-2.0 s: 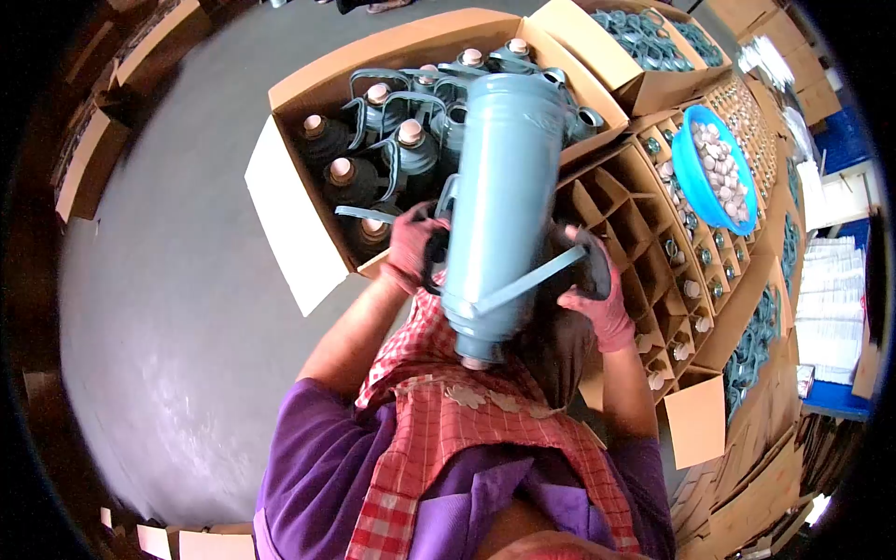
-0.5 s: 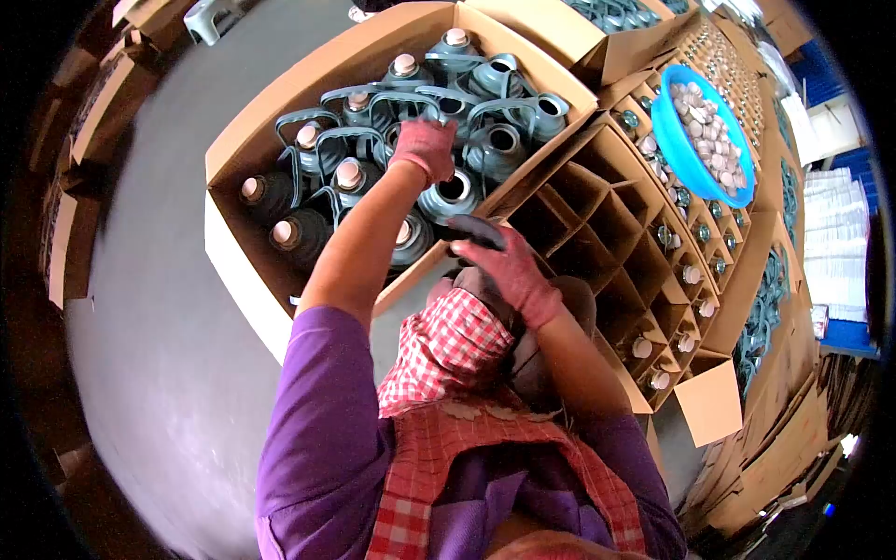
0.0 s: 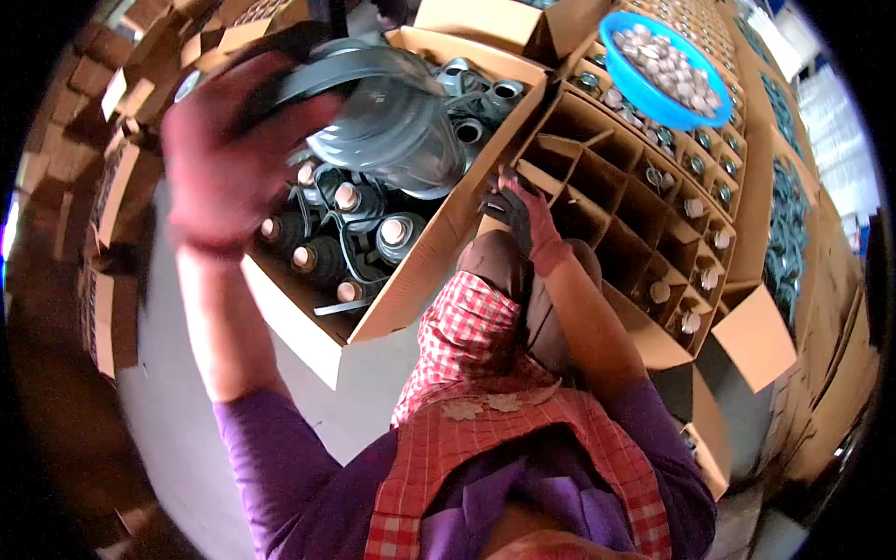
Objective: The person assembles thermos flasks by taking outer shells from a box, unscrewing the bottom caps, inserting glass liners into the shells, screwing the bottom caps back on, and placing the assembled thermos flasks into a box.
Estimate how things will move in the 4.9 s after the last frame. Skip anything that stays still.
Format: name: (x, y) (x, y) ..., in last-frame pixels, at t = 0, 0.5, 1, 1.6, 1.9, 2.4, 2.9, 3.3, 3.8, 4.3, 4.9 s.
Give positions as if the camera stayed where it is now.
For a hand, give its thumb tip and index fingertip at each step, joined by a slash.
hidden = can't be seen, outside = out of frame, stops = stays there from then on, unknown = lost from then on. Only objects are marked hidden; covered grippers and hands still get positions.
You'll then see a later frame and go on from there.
blue-grey thermos shell: (385, 126) (654, 238) (620, 301) (564, 283) (564, 283) (564, 283) (564, 283) (564, 283) (571, 288) (571, 281) (574, 263)
round blue-grey bottom cap: hidden (702, 168) (617, 217) (583, 141) (571, 153) (573, 140) (471, 75) (489, 107) (625, 201) (620, 190) (566, 102)
silvery glass liner: (658, 293) (658, 293) (658, 293) (672, 272) (682, 256) (706, 213) (621, 113) (607, 219) hidden hidden hidden
left hand: (313, 100)/(306, 56) (526, 355)/(517, 275) (554, 183)/(559, 152) (541, 125)/(560, 116) (544, 145)/(546, 135) (587, 155)/(603, 149) (516, 55)/(538, 43) (499, 93)/(531, 84) (588, 250)/(603, 169) (572, 187)/(578, 168) (525, 58)/(537, 57)
right hand: (510, 179)/(499, 174) (710, 133)/(713, 115) (697, 188)/(691, 194) (647, 286)/(659, 268) (644, 286)/(663, 259) (727, 193)/(745, 121) (743, 67)/(721, 49) (638, 232)/(606, 199) (700, 177)/(656, 148) (678, 192)/(654, 178) (622, 125)/(644, 77)

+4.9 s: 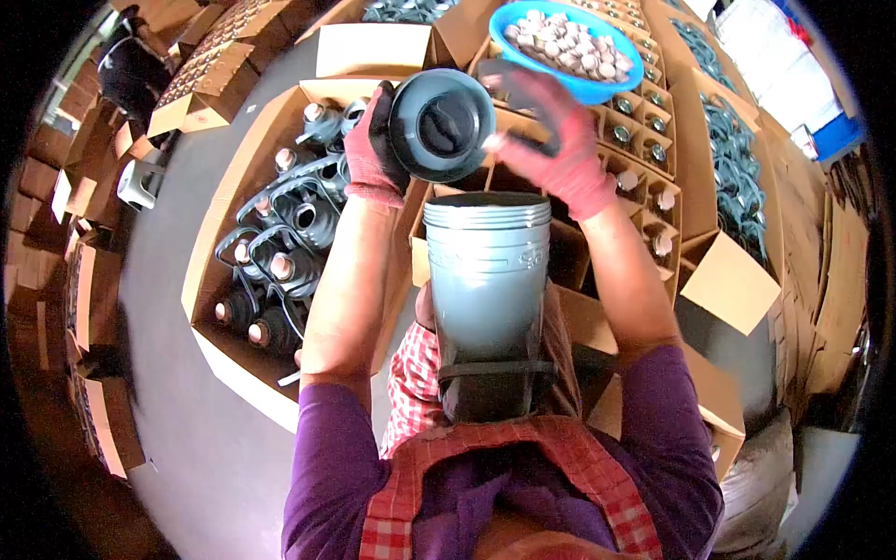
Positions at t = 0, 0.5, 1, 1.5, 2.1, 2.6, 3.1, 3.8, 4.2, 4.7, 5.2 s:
blue-grey thermos shell: (489, 297) (489, 297) (492, 297) (486, 291) (482, 305) (480, 295) (495, 305) (477, 308) (513, 350) (542, 353) (506, 296)
round blue-grey bottom cap: (442, 125) (450, 92) (498, 199) (487, 201) (481, 212) (478, 210) (513, 212) (470, 227) (514, 293) (576, 307) (520, 199)
left hand: (387, 95)/(402, 88) (412, 134)/(410, 106) (447, 209)/(466, 193) (432, 217)/(440, 194) (459, 276)/(451, 197) (403, 186)/(424, 196) (527, 226)/(504, 178) (379, 194)/(444, 183) (516, 272)/(543, 259) (522, 292)/(548, 272) (436, 348)/(429, 328)
right hand: (490, 136)/(497, 74) (516, 111)/(476, 119) (532, 191)/(530, 165) (536, 202)/(533, 174) (510, 252)/(513, 195) (579, 214)/(525, 180) (574, 159)/(503, 153) (570, 223)/(500, 206) (536, 279)/(515, 244) (589, 307)/(573, 272) (599, 217)/(577, 186)

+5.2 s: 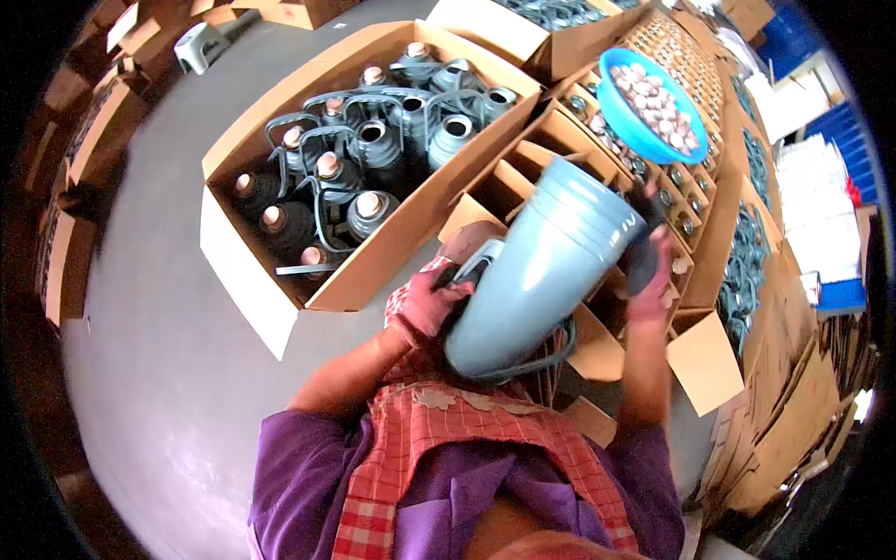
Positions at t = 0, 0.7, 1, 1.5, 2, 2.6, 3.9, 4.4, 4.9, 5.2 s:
blue-grey thermos shell: (539, 273) (348, 147) (417, 151) (416, 164) stops
blue-grey thermos shell: (377, 146) (377, 146) (377, 146) (378, 140) (413, 70) (574, 271) (574, 261) stops
round blue-grey bottom cap: hidden hidden hidden hidden hidden (625, 204) (585, 140) (601, 155) (525, 49) (487, 98)
silvery glass liner: (641, 334) (641, 334) (641, 334) (641, 334) (641, 334) hidden hidden (659, 304) (624, 102) (646, 133)
left hand: (470, 287)/(466, 269) (327, 176)/(341, 179) (351, 111)/(348, 107) (375, 124)/(365, 115) outside (552, 352)/(539, 327) (575, 116)/(579, 110) (575, 154)/(587, 153) (554, 74)/(566, 77) (544, 108)/(565, 111)
right hand: (661, 225)/(651, 199) (403, 82)/(383, 87) (423, 119)/(425, 119) (440, 156)/(437, 146) (498, 146)/(484, 141) (608, 180)/(611, 171) (650, 303)/(665, 299) (687, 298)/(714, 275) (658, 177)/(652, 116) (717, 113)/(690, 95)

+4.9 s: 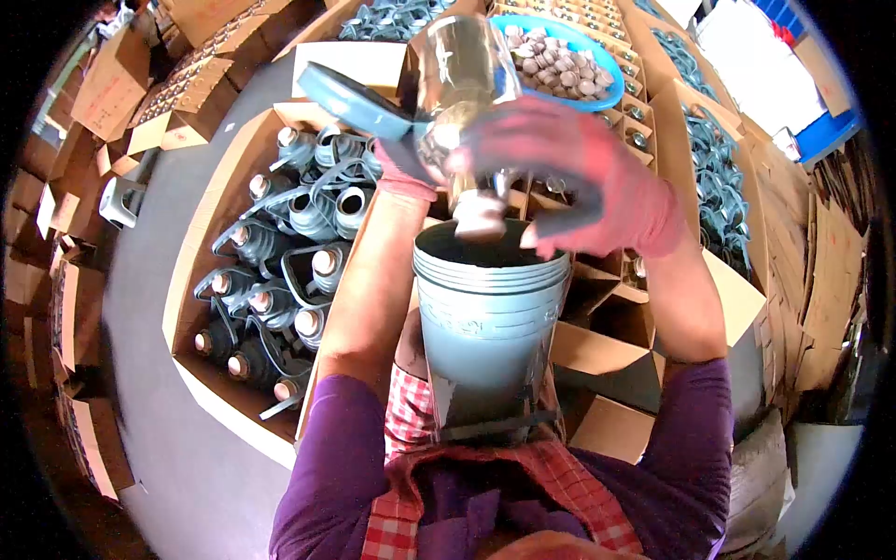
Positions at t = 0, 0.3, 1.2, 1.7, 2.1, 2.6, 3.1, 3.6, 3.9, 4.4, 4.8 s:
blue-grey thermos shell: (490, 329) (490, 329) (490, 329) (492, 365) (479, 373) (474, 352) (484, 359) (480, 338) (478, 343) (490, 355) (453, 401)
round blue-grey bottom cap: (356, 101) (325, 201) (504, 225) (505, 265) (483, 277) (484, 262) (521, 262) (478, 251) (479, 255) (448, 338) (367, 467)
silvery glass liner: (466, 119) (512, 142) hidden hidden hidden hidden hidden hidden hidden hidden hidden
left hand: (398, 112)/(418, 102) (389, 175)/(420, 155) (449, 241)/(452, 209) (451, 360)/(448, 268) (463, 352)/(452, 264) (459, 313)/(462, 243) (519, 287)/(506, 235) (430, 271)/(439, 230) (437, 300)/(456, 247) (470, 289)/(497, 278) (440, 295)/(465, 280)
right hand: (531, 231)/(470, 164) (598, 58)/(554, 50) (563, 199)/(532, 176) (589, 290)/(558, 239) (519, 339)/(520, 245) (517, 253)/(511, 229) (558, 194)/(481, 177) (607, 248)/(522, 202) (579, 233)/(488, 220) (512, 355)/(442, 328) (415, 483)/(337, 439)

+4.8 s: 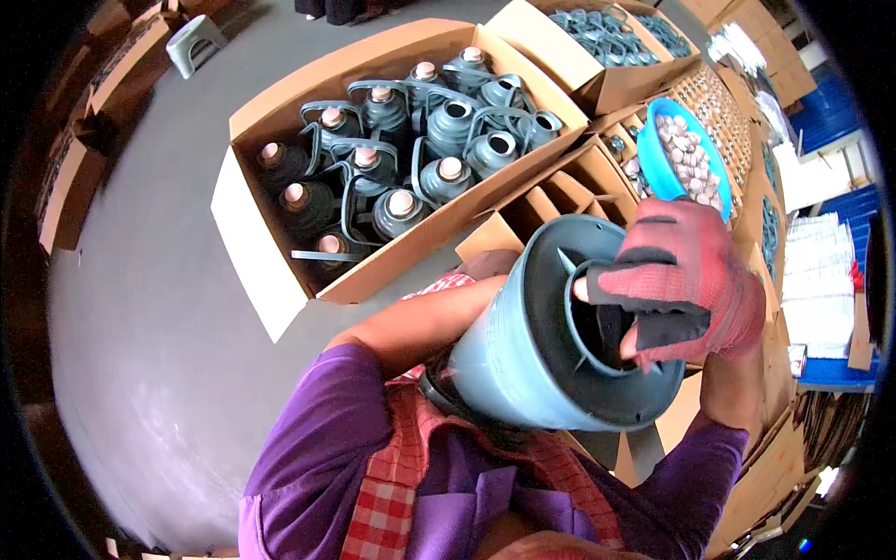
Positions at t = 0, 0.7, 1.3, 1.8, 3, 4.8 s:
blue-grey thermos shell: (525, 343) (539, 294) (416, 123) (432, 96) (409, 128) (415, 139)
blue-grey thermos shell: (449, 125) (449, 125) hidden hidden hidden (562, 329)
round blue-grey bottom cap: (602, 322) (614, 227) hidden hidden hidden hidden
left hand: (579, 256)/(593, 259) (472, 286)/(475, 263) (414, 163)/(425, 159) (430, 137)/(439, 125) (397, 148)/(385, 130) (591, 300)/(599, 290)
right hand: (627, 352)/(618, 282) (618, 288)/(605, 262) (474, 55)/(497, 53) (468, 13)/(491, 14) (435, 98)/(440, 75) (713, 345)/(726, 322)

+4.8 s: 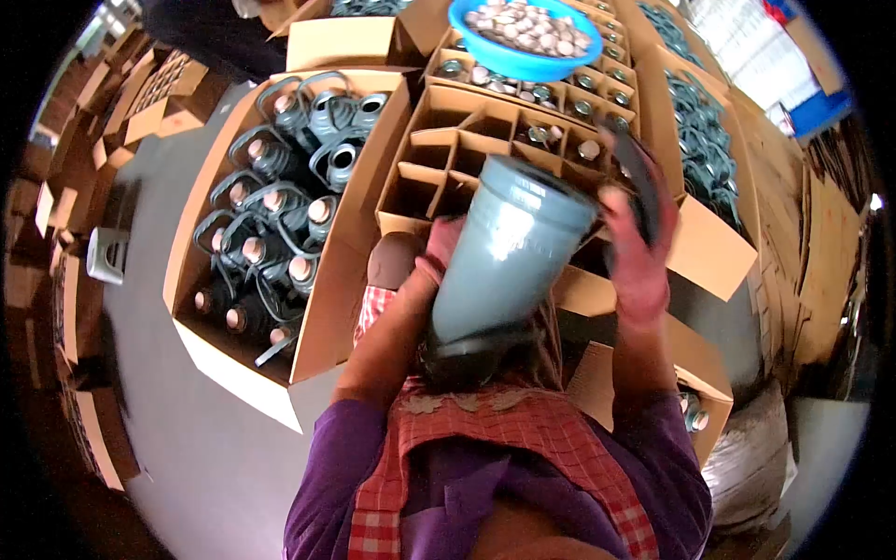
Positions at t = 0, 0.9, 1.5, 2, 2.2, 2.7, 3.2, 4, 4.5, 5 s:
blue-grey thermos shell: (501, 266) (456, 212) (442, 176) (442, 176) (442, 176) (442, 176) (442, 176) (442, 176) (442, 176) (453, 246)
round blue-grey bottom cap: (542, 189) (446, 135) (448, 108) (385, 112) (396, 123) (420, 113) (413, 102) (302, 104) (434, 133) (450, 144)
silvery glass liner: (536, 136) (536, 136) (536, 136) (536, 136) (536, 136) (523, 127) (492, 62) (419, 167) hidden hidden
small pale stopper: (554, 134) hidden hidden (547, 125) (537, 133) (529, 102) (511, 47) hidden hidden hidden
left hand: (490, 228)/(498, 210) (396, 148)/(401, 117) (438, 145)/(436, 95) (338, 111)/(327, 92) (338, 111)/(334, 102) (396, 114)/(398, 108) (425, 114)/(452, 112) (320, 106)/(353, 87) (397, 187)/(404, 133) (420, 205)/(432, 141)
right hand: (587, 194)/(597, 151) (547, 113)/(555, 112) (535, 109)/(543, 103) (554, 123)/(553, 114) (548, 134)/(543, 121) (524, 132)/(528, 115) (504, 66)/(493, 7) (458, 164)/(423, 137) (516, 93)/(454, 94) (501, 203)/(492, 134)

